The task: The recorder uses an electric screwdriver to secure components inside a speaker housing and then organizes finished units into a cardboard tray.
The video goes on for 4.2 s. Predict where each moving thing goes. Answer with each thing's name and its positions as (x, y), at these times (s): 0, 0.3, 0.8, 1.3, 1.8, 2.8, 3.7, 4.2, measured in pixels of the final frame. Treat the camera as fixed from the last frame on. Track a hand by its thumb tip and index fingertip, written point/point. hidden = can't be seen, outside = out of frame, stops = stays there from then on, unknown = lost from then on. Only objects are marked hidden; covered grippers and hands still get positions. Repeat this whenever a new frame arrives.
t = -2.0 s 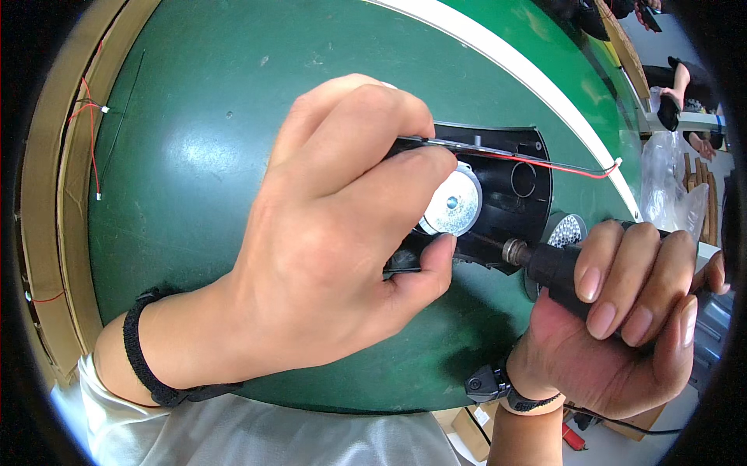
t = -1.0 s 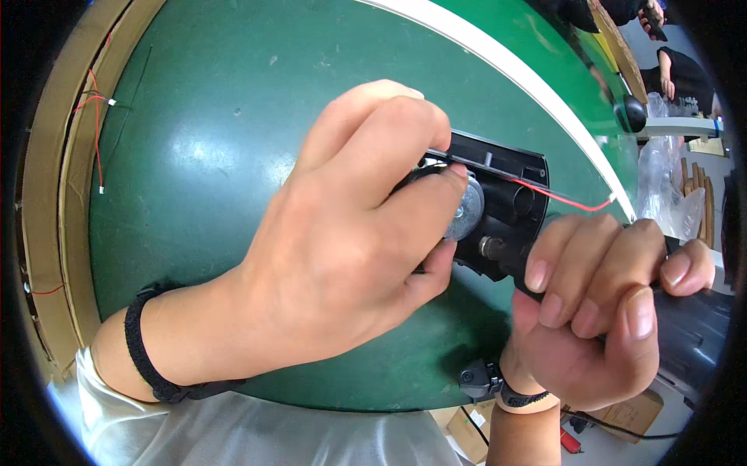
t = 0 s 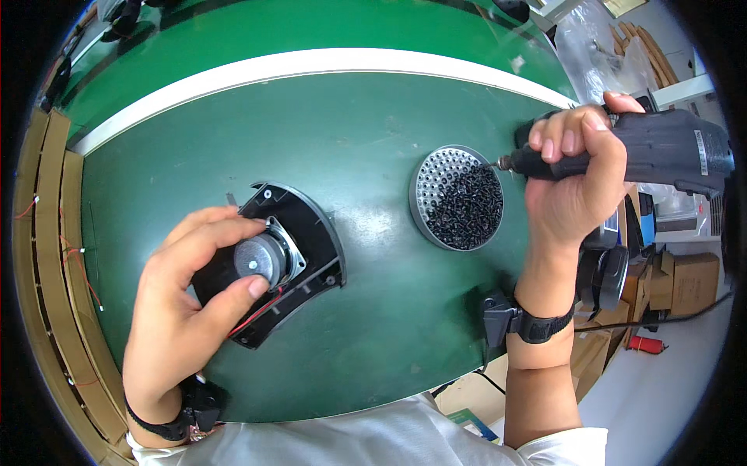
black electric screwdriver: (630, 149) (607, 130) (598, 135) (595, 137) (633, 168) (598, 134) (608, 154) (631, 169)
black speaker housing with driver: (266, 263) (265, 241) (268, 242) (274, 246) (267, 241) (265, 250) stops
left hand: (247, 287)/(252, 236) (266, 290)/(255, 218) (263, 298)/(255, 209) (270, 299)/(261, 211) (269, 298)/(246, 212) (457, 170)/(451, 149) (432, 191)/(438, 161) (448, 192)/(442, 177)
right hand: (598, 127)/(605, 89) (559, 105)/(571, 82) (557, 117)/(564, 87) (547, 116)/(559, 86) (638, 148)/(641, 105) (571, 89)/(576, 48) (629, 100)/(615, 55) (669, 116)/(641, 63)

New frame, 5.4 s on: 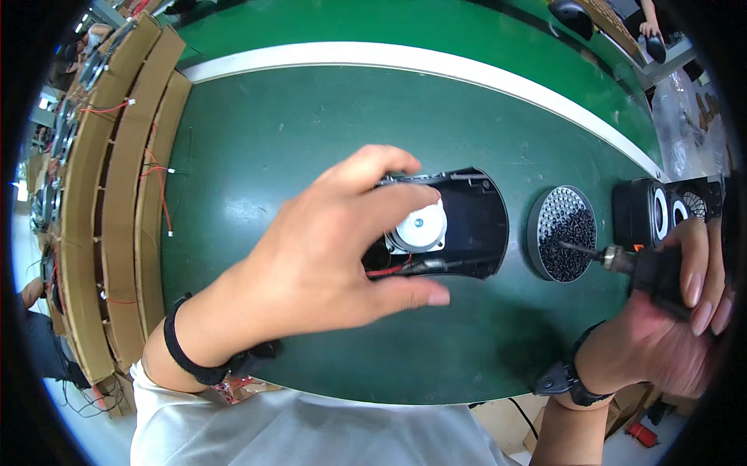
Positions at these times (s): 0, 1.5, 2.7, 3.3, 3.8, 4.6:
black electric screwdriver: hidden (536, 225) (705, 267) (723, 203) hidden hidden
black speaker housing with driver: (423, 225) (408, 215) (437, 229) (428, 211) (400, 229) (301, 85)
left hand: (413, 276)/(426, 199) (422, 238)/(447, 201) (417, 260)/(449, 214) (412, 250)/(428, 193) (396, 191)/(409, 142) (331, 108)/(340, 82)

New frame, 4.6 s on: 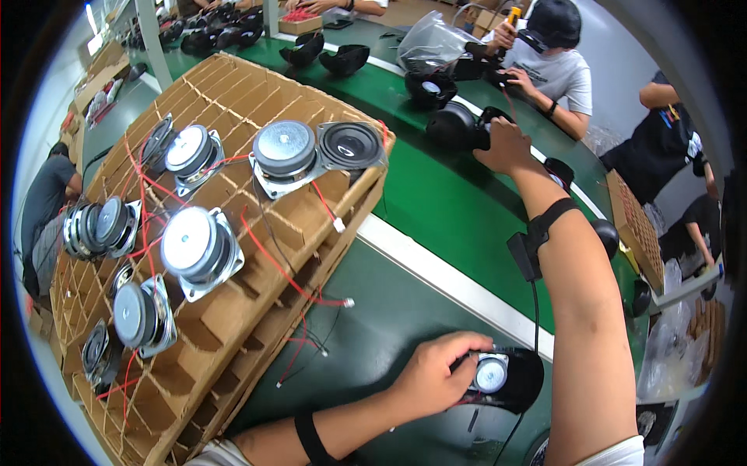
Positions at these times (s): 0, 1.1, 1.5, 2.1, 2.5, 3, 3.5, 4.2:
black speaker housing with driver: (494, 376) (496, 429) (507, 391) (492, 194) (466, 118) (459, 119) stops
black speaker housing with driver: (493, 128) (401, 322) (416, 325) stops
left hand: (474, 356)/(488, 337) (489, 414)/(503, 403) (481, 391)/(489, 375) (488, 386)/(490, 360) (494, 396)/(500, 375) (488, 402)/(498, 386) (473, 411)/(487, 403) (480, 385)/(488, 379)
right hand: (478, 151)/(494, 125) (447, 363)/(415, 326) (527, 383)/(522, 340) (528, 209)/(516, 212) (485, 133)/(465, 146) (509, 214)/(509, 212) (456, 457)/(461, 452) outside

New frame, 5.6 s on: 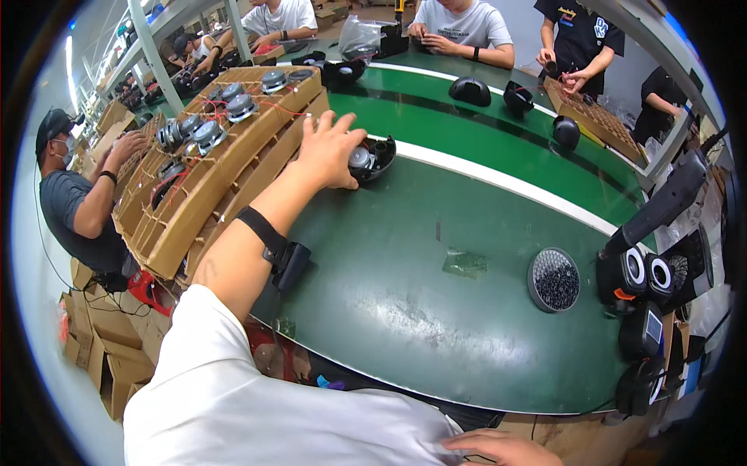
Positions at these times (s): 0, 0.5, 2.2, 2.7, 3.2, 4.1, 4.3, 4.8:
black speaker housing with driver: (360, 160) (472, 266) (475, 280) (480, 280) (474, 275) (476, 272) stops
round gray dish of black screws: (553, 280) (553, 280) (553, 280) (553, 280) (553, 280) (568, 279) (565, 273) (574, 274)
left hand: (356, 188)/(363, 133) (456, 295)/(471, 240) (460, 306)/(450, 270) (457, 310)/(474, 280) (447, 302)/(473, 273) (448, 295)/(472, 269) stops
right hand: outside/(451, 445) (493, 307)/(501, 282) (476, 313)/(488, 277) (640, 317)/(654, 296) (529, 324)/(592, 282) (535, 296)/(605, 273) (543, 297)/(605, 266) (546, 288)/(597, 269)

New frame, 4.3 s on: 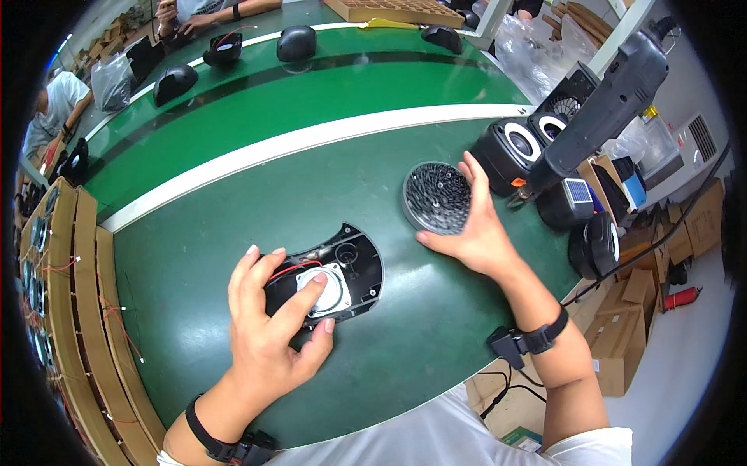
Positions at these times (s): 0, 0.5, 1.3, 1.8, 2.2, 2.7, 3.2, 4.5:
black electric screwdriver: (601, 116) (601, 116) (601, 116) (601, 116) (601, 116) (601, 116) (588, 121) (509, 127)
black speaker housing with driver: (322, 283) (320, 283) (310, 285) (311, 284) (314, 283) (329, 283) (340, 288) (352, 269)
left hand: (316, 324)/(318, 284) (320, 321)/(319, 282) (304, 324)/(305, 283) (305, 324)/(309, 281) (309, 322)/(312, 281) (326, 325)/(328, 282) (338, 331)/(338, 289) (343, 306)/(331, 254)
right hand: (427, 235)/(483, 159) (424, 227)/(474, 167) (415, 250)/(475, 163) (416, 252)/(468, 165) (417, 243)/(471, 164) (428, 243)/(468, 176) (577, 104)/(568, 81) (503, 109)/(486, 91)

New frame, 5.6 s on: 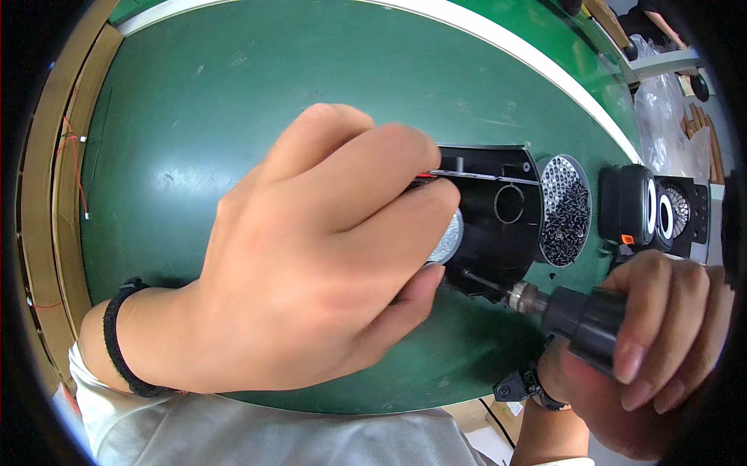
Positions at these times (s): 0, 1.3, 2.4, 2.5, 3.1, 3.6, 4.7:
black electric screwdriver: hidden (679, 346) (634, 346) (635, 350) (701, 339) hidden hidden
black speaker housing with driver: (438, 227) (455, 237) (473, 233) (472, 234) (481, 232) (399, 219) (399, 219)
left hand: (391, 271)/(443, 202) (414, 302)/(477, 243) (418, 273)/(486, 220) (404, 274)/(466, 223) (423, 261)/(489, 212) (613, 319)/(634, 283) (672, 293)/(652, 284)

